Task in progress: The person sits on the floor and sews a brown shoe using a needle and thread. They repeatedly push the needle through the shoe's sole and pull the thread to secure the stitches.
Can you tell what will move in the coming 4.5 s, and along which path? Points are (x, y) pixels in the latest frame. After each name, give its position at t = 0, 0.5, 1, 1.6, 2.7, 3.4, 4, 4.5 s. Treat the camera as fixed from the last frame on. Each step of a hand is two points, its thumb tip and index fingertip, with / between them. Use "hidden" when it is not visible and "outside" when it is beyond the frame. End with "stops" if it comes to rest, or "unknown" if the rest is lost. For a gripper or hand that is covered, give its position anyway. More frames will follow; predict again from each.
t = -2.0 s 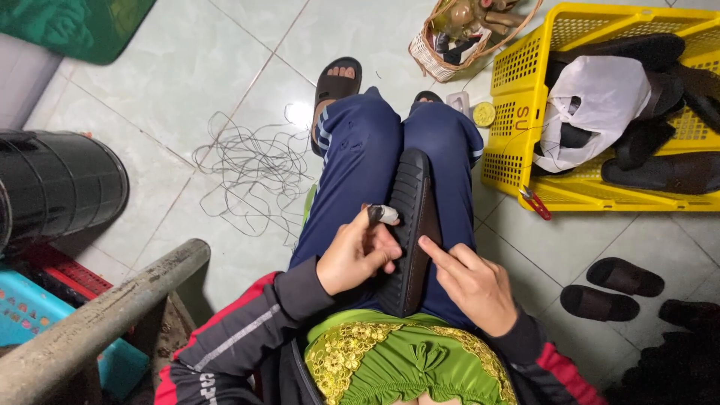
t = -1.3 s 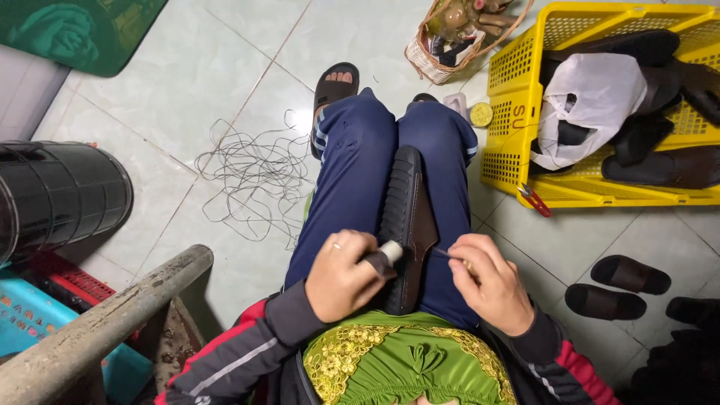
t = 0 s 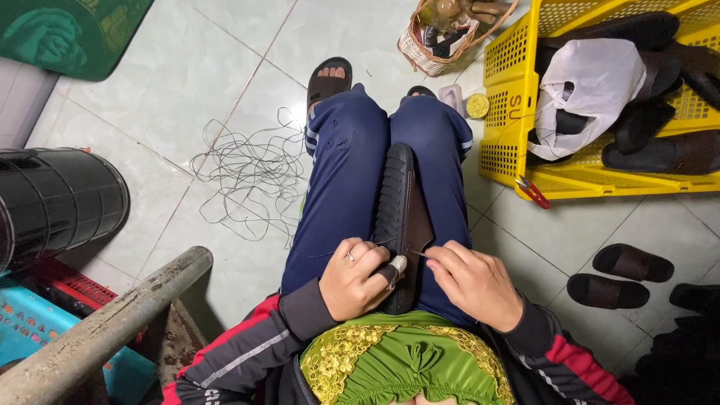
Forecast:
wooden-handled sewing awl: (433, 259) (489, 247) (460, 275) (459, 251) (447, 240) (429, 243) (426, 246) (498, 243)
thin dark sewing thread: (391, 242) (383, 242) (412, 245) (355, 200) (384, 232) (385, 236) (386, 240) (440, 244)
left hand: (399, 277)/(398, 265) (391, 252)/(364, 233) (380, 207)/(408, 217) (325, 136)/(300, 134) (401, 257)/(400, 192) (404, 260)/(400, 196) (386, 239)/(386, 219) (388, 246)/(394, 219)
right hand: (434, 260)/(425, 252) (505, 251)/(472, 218) (438, 276)/(434, 267) (447, 257)/(432, 235) (441, 244)/(411, 228) (417, 248)/(411, 227) (421, 252)/(420, 232) (504, 253)/(476, 226)

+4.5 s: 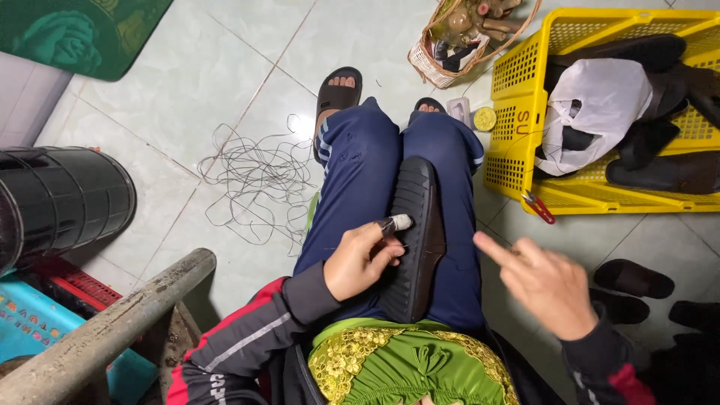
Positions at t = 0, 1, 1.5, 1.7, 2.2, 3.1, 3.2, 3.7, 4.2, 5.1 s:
wooden-handled sewing awl: (505, 252) (508, 270) (463, 275) (467, 279) (462, 266) (460, 243) (457, 244) (438, 245) (438, 247) (470, 266)
thin dark sewing thread: (448, 251) (446, 265) (428, 258) (430, 252) (420, 217) (351, 203) (351, 203) (377, 221) (400, 237) (437, 251)
left hand: (396, 251)/(404, 224) (411, 278)/(406, 267) (399, 254)/(404, 268) (394, 218)/(420, 225) (385, 133)/(392, 170) (418, 256)/(417, 193) (419, 259)/(417, 193) (413, 255)/(397, 216) (398, 241)/(397, 215) (387, 266)/(385, 234)
right hand: (511, 262)/(484, 234) (514, 258)/(496, 273) (444, 275)/(443, 249) (448, 279)/(442, 267) (440, 270)/(439, 243) (459, 249)/(426, 229) (457, 252)/(427, 232) (430, 251)/(424, 232) (427, 251)/(427, 228) (462, 272)/(459, 252)

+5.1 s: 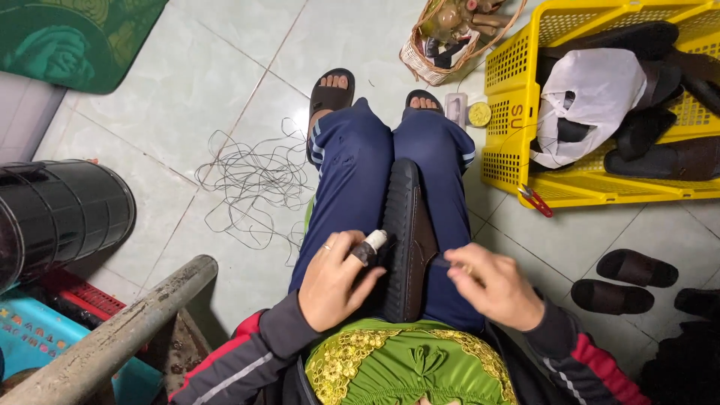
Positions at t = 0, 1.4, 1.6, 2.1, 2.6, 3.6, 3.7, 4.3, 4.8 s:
wooden-handled sewing awl: (464, 268) (466, 274) (462, 270) (458, 250) (454, 241) (427, 244) (427, 246) (487, 252) (449, 249)
thin dark sewing thread: (428, 255) (423, 250) (417, 236) (361, 211) (372, 219) (393, 233) (395, 235) (430, 245) (421, 241)
left hand: (379, 272)/(375, 240) (374, 212)/(406, 215) (400, 156)/(426, 179) (287, 163)/(279, 144) (406, 252)/(402, 197) (385, 234)/(384, 219) (389, 233)/(383, 214) (385, 255)/(385, 227) (429, 269)/(428, 261)
right hand: (456, 274)/(452, 255) (446, 276)/(439, 268) (440, 272)/(433, 264) (453, 253)/(435, 226) (447, 247)/(421, 230) (417, 248)/(418, 229) (418, 247)/(416, 229) (486, 258)/(457, 235) (453, 252)/(444, 241)

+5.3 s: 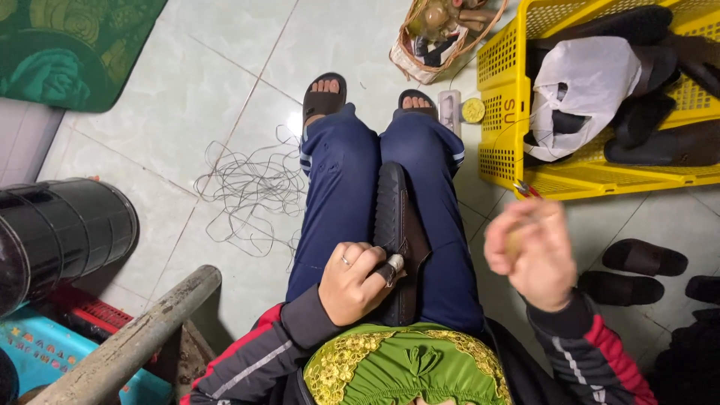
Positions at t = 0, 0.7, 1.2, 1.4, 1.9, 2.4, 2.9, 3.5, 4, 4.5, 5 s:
wooden-handled sewing awl: (513, 241) (515, 263) (448, 266) (455, 261) (443, 252) (444, 236) (416, 238) (416, 239) (487, 238) (443, 261) (435, 240)
thin dark sewing thread: (441, 246) (439, 250) (410, 254) (410, 250) (379, 209) (329, 210) (329, 210) (387, 230) (420, 233) (386, 244) (409, 234)
left hand: (404, 267)/(396, 261) (402, 271)/(403, 258) (384, 260)/(385, 264) (372, 205)/(400, 220) (324, 142)/(340, 161) (397, 251)/(390, 191) (401, 257)/(391, 196) (381, 231)/(380, 219) (388, 239)/(384, 218) (367, 268)/(359, 239) (413, 259)/(408, 253)
right hand: (535, 227)/(520, 202) (534, 258)/(497, 262) (432, 271)/(428, 259) (432, 270)/(430, 263) (430, 256)/(421, 233) (434, 243)/(412, 227) (410, 246)/(401, 224) (407, 243)/(401, 221) (484, 240)/(457, 228) (440, 267)/(440, 248) (440, 245)/(437, 240)

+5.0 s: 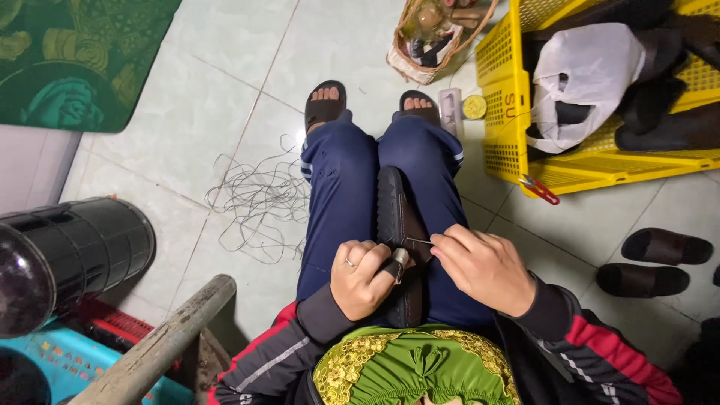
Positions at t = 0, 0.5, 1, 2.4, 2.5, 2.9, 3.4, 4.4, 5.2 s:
wooden-handled sewing awl: (431, 243) (543, 238) (455, 253) (422, 235) (415, 235) (420, 235) (413, 244) (407, 239) (450, 258)
thin dark sewing thread: (406, 239) (419, 243) (420, 256) hidden hidden (380, 248) (384, 241) (384, 234) (373, 247)
left hand: (408, 264)/(404, 257) (416, 271)/(388, 230) (369, 217)/(390, 247) (399, 253)/(389, 196) (399, 253)/(390, 197) (380, 271)/(376, 261) (386, 263)/(381, 239) (375, 235)/(374, 212) (351, 271)/(357, 233)
right hand: (437, 248)/(433, 243) (582, 229)/(568, 191) (438, 262)/(433, 256) (419, 241)/(396, 219) (414, 241)/(402, 223) (418, 240)/(411, 222) (409, 249)/(400, 230) (401, 245)/(392, 226) (453, 265)/(420, 244)

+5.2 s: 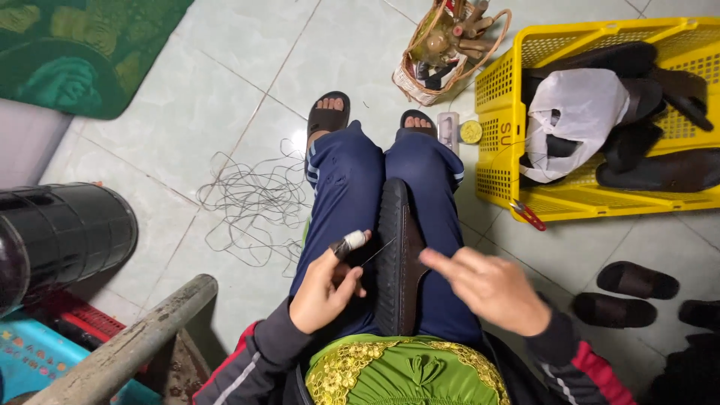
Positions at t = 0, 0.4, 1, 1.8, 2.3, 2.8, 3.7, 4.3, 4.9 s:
wooden-handled sewing awl: (454, 268) (453, 255) (453, 257) (467, 267) (455, 263) (464, 268) (452, 240) (450, 237) (426, 240)
thin dark sewing thread: (378, 252) (421, 239) (420, 227) (429, 240) (422, 244) (418, 246) hidden hidden hidden
left hand: (356, 274)/(365, 236) (385, 215)/(380, 183) (460, 132)/(447, 128) (457, 130)/(451, 119) (418, 265)/(388, 237) (347, 191)/(393, 195) (420, 259)/(426, 201) (407, 258)/(403, 200) (407, 261)/(381, 234)
right hand: (456, 275)/(427, 252) (451, 262)/(443, 242) (447, 260)/(444, 246) (434, 277)/(453, 242) (434, 263)/(431, 240) (441, 269)/(432, 260) (438, 248)/(421, 225) (443, 241)/(412, 224) (424, 246)/(418, 233)

